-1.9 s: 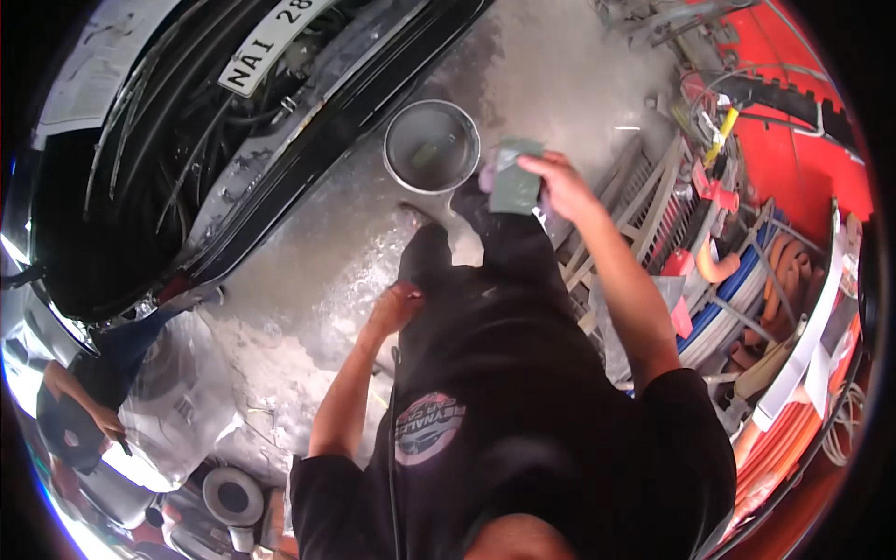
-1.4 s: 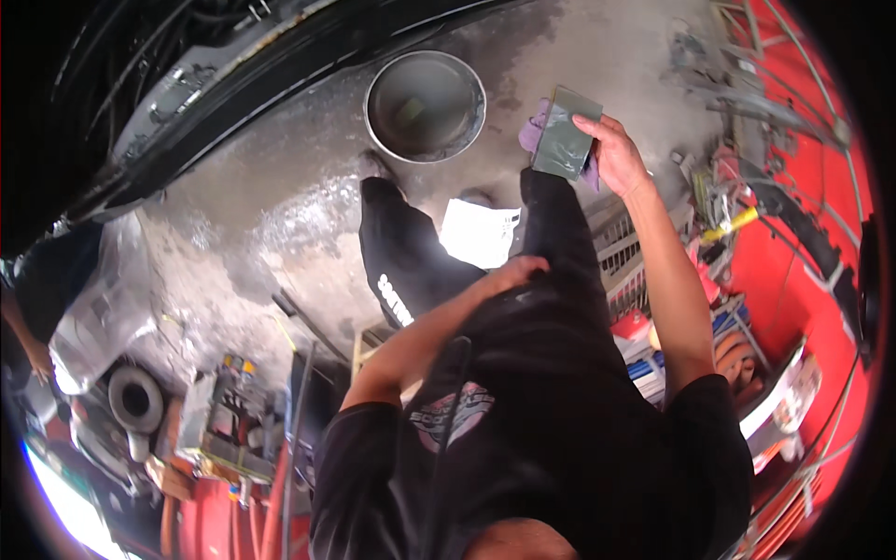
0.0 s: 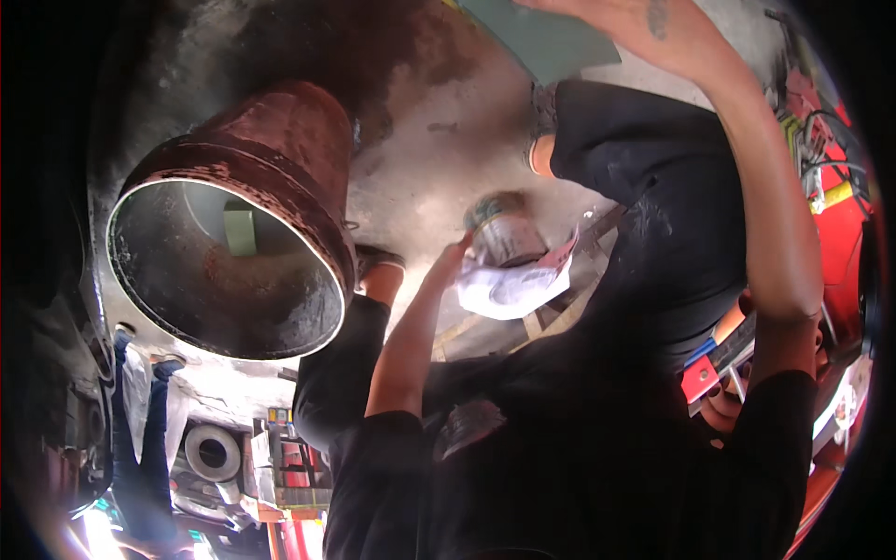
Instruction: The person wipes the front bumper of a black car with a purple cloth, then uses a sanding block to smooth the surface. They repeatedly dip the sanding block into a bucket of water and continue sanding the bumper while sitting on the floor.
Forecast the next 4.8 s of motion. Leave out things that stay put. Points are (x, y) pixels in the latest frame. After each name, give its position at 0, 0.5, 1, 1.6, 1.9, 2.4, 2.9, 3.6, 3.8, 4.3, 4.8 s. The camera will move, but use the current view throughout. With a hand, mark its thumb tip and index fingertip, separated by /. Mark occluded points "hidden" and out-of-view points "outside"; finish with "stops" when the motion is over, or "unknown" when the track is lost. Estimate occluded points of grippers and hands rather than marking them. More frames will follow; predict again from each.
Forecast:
gray-green sandpaper sheet: (549, 39) (554, 0) outside (228, 140) (204, 374) (162, 238) (195, 202) (221, 62) (159, 179) hidden hidden
purple cloth: hidden hidden hidden hidden (369, 425) (344, 252) (353, 191) (402, 51) (308, 208) (389, 135) (389, 135)
large water bucket: (238, 238) (238, 238) (238, 238) (238, 238) (238, 238) (224, 265) (233, 240) (308, 195) stops
paint can topped with paper: (511, 263) (541, 239) (500, 229) (520, 237) (520, 237) (520, 237) (520, 237) (520, 237) (520, 237) (520, 237) hidden
left hand: (465, 232)/(474, 245) (528, 250)/(521, 228) (512, 211)/(500, 191) (657, 228)/(663, 220) (664, 298)/(669, 290) (332, 182)/(284, 182) (347, 158)/(344, 160) (290, 221)/(245, 209) (212, 257)/(185, 237) unknown
right hand: outside outside outside (195, 138)/(156, 71) (178, 433)/(137, 379) (119, 278)/(119, 217) (161, 218)/(151, 190) (170, 46)/(165, 66) (148, 136)/(169, 138) unknown

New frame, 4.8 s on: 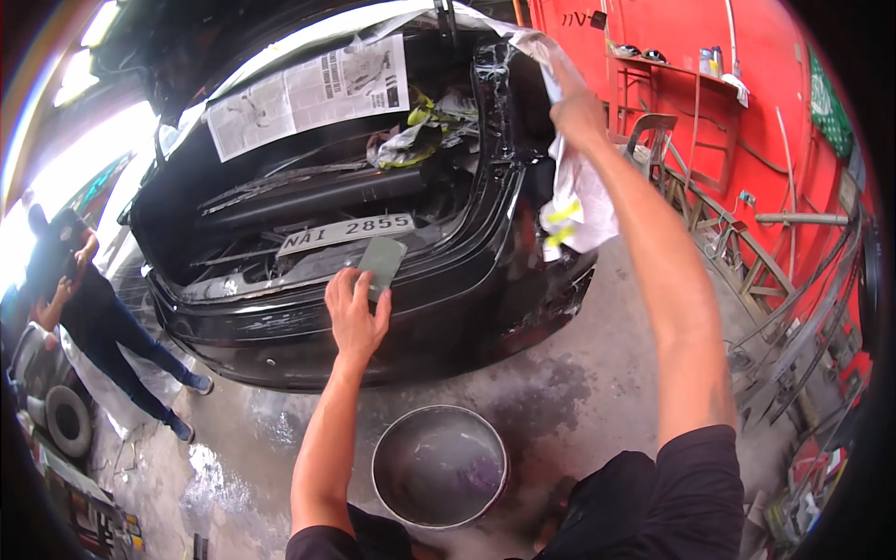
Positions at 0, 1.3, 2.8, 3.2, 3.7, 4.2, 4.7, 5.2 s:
newspaper sheet with yellow tape: (577, 175) (635, 168) (566, 50) (577, 79) (595, 82) (601, 171) (587, 220) (613, 248)
left hand: (385, 293)/(370, 275) (381, 293)/(369, 270) (500, 45)/(493, 32) (495, 58)/(485, 53) (490, 53)/(485, 46) (494, 49)/(494, 40) stops
right hand: (551, 105)/(556, 58) (625, 99)/(614, 81) (497, 40)/(496, 38) (506, 38)/(502, 38) (584, 51)/(579, 46) (613, 121)/(610, 110) (563, 146)/(560, 140) (619, 188)/(608, 183)

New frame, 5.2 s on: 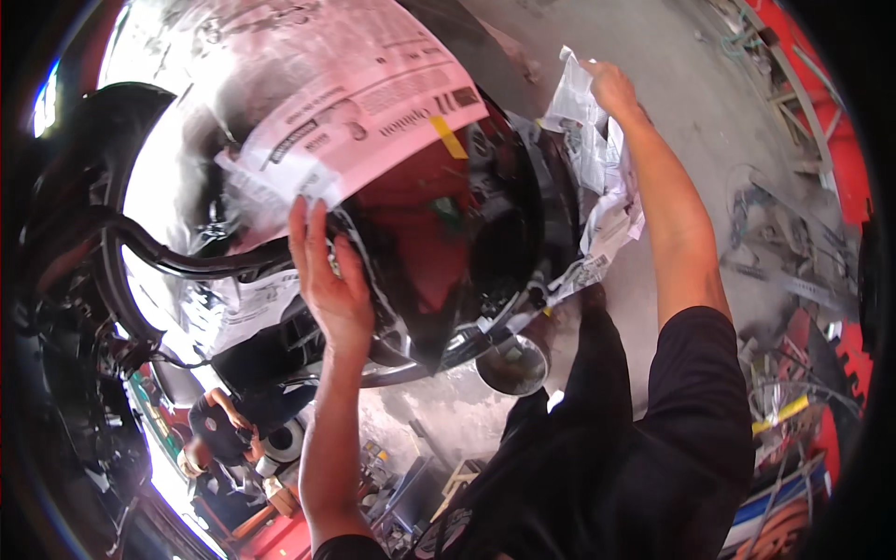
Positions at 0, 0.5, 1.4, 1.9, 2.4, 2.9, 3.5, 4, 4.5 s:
newspaper sheet with yellow tape: (599, 175) (592, 213) (632, 244) (619, 341) (512, 415) (430, 398) (453, 406) (475, 424) (371, 351)
left hand: (336, 238)/(320, 200) (332, 238)/(316, 203) (338, 230)/(308, 194) (530, 430)/(499, 389) (450, 432)/(438, 417) (383, 434)/(388, 433) (399, 451)/(403, 430) (443, 450)/(449, 443) (410, 450)/(409, 426)
right hand: (598, 77)/(580, 63) (556, 132)/(550, 109) (675, 184)/(675, 181) (729, 297)/(720, 289) (453, 422)/(449, 410) (403, 463)/(396, 438) (411, 454)/(410, 442) (447, 471)/(433, 451) (384, 433)/(343, 411)

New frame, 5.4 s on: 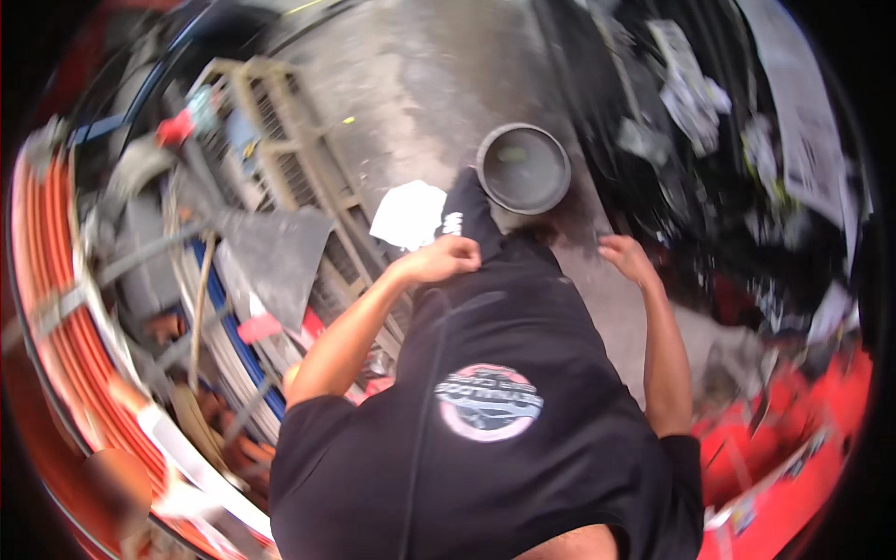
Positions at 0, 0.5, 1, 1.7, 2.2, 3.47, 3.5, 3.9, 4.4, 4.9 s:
large water bucket: (524, 169) (524, 169) (524, 169) (529, 191) (550, 227) (552, 235) (553, 236) (547, 242) (550, 243) (552, 232)
paint can topped with paper: (410, 214) (410, 214) (410, 214) (446, 225) (464, 218) (500, 271) (501, 271) (500, 278) (491, 274) (490, 299)
left hand: (479, 265)/(478, 267) (487, 299)/(490, 299) (409, 167)/(415, 157) (399, 196)/(401, 186) (414, 223)/(416, 213) (472, 258)/(473, 253) (471, 257)/(472, 252) (434, 207)/(435, 201) (490, 291)/(496, 294) (498, 293)/(502, 293)
right hand: (599, 254)/(601, 243) (499, 343)/(495, 340) (551, 217)/(559, 225) (554, 231)/(561, 225) (574, 277)/(580, 272) (572, 272)/(573, 269) (573, 271)/(574, 268) (570, 274)/(573, 275) stops

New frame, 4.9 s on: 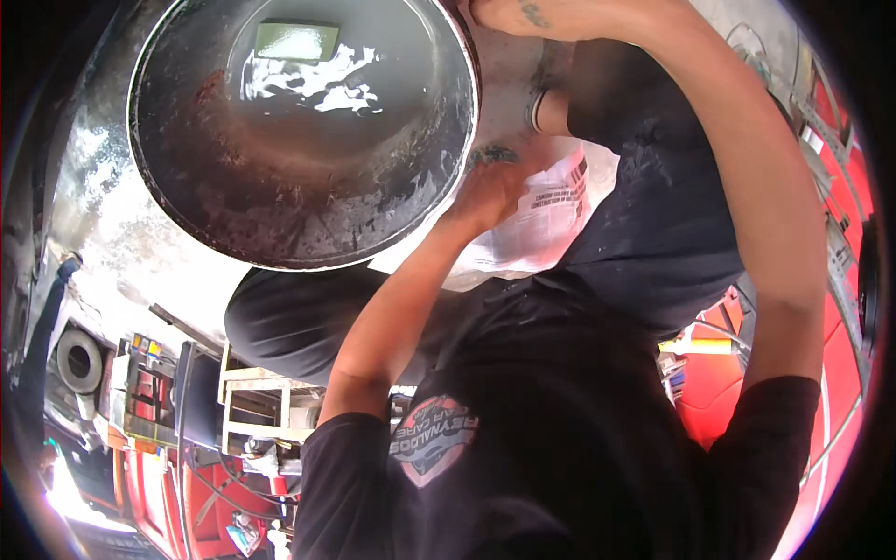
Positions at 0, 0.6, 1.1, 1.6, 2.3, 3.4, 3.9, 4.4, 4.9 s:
purple cloth: hidden hidden hidden hidden hidden hidden (294, 124) (318, 166) hidden
large water bucket: (302, 115) (291, 134) stops
paint can topped with paper: (532, 217) (483, 187) stops
folded yellow-backed gray sandpaper: hidden hidden hidden hidden hidden hidden (268, 92) (296, 92) (307, 70)
left hand: (523, 191)/(529, 175) (521, 192)/(535, 173) (639, 263)/(661, 255) (619, 295)/(626, 289) (328, 60)/(324, 49) (383, 78)/(391, 53) (279, 140)/(263, 100) (298, 172)/(291, 107) (271, 104)/(239, 94)
right hand: outside outside (414, 70)/(374, 41) (380, 83)/(352, 53) (396, 86)/(359, 70) (405, 68)/(359, 60) (355, 97)/(298, 67) (280, 35)/(287, 19) (303, 5)/outside

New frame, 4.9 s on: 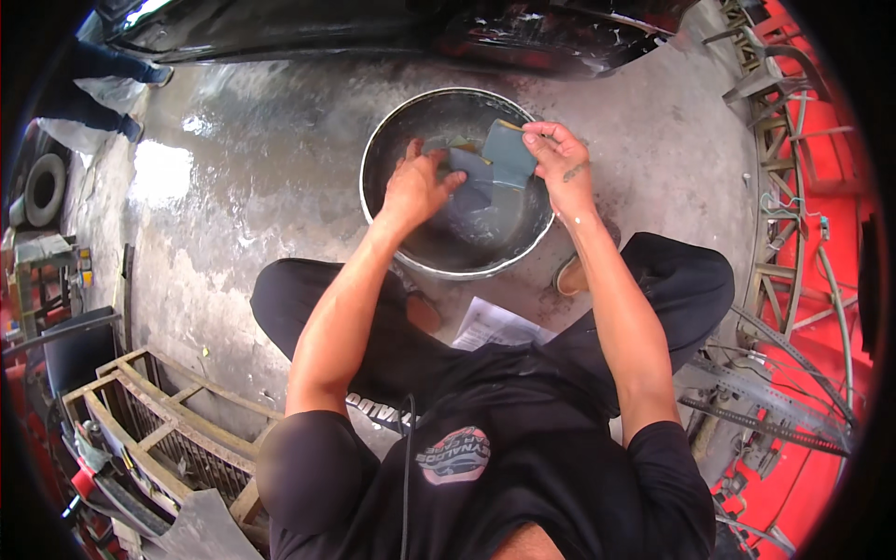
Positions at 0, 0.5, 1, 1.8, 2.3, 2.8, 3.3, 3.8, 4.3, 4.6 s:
folded yellow-backed gray sandpaper: (490, 164) (471, 149) (467, 137) (474, 140) (474, 144) (478, 143) (482, 153) (488, 139) (464, 150) (499, 128)
left hand: (457, 166)/(438, 151) (450, 136)/(464, 144) (454, 140)/(456, 133) (460, 141)/(459, 119) (470, 135)/(466, 129) (466, 137)/(470, 138) (467, 136)/(468, 129) (436, 128)/(444, 117) (441, 135)/(442, 120) (450, 133)/(450, 119)
right hand: (526, 135)/(524, 129) (490, 168)/(482, 135) (485, 158)/(479, 142) (493, 138)/(489, 133) (484, 137)/(478, 135) (478, 145)/(483, 135) (482, 146)/(483, 141) (541, 113)/(529, 113) (471, 176)/(469, 127) (518, 143)/(506, 111)

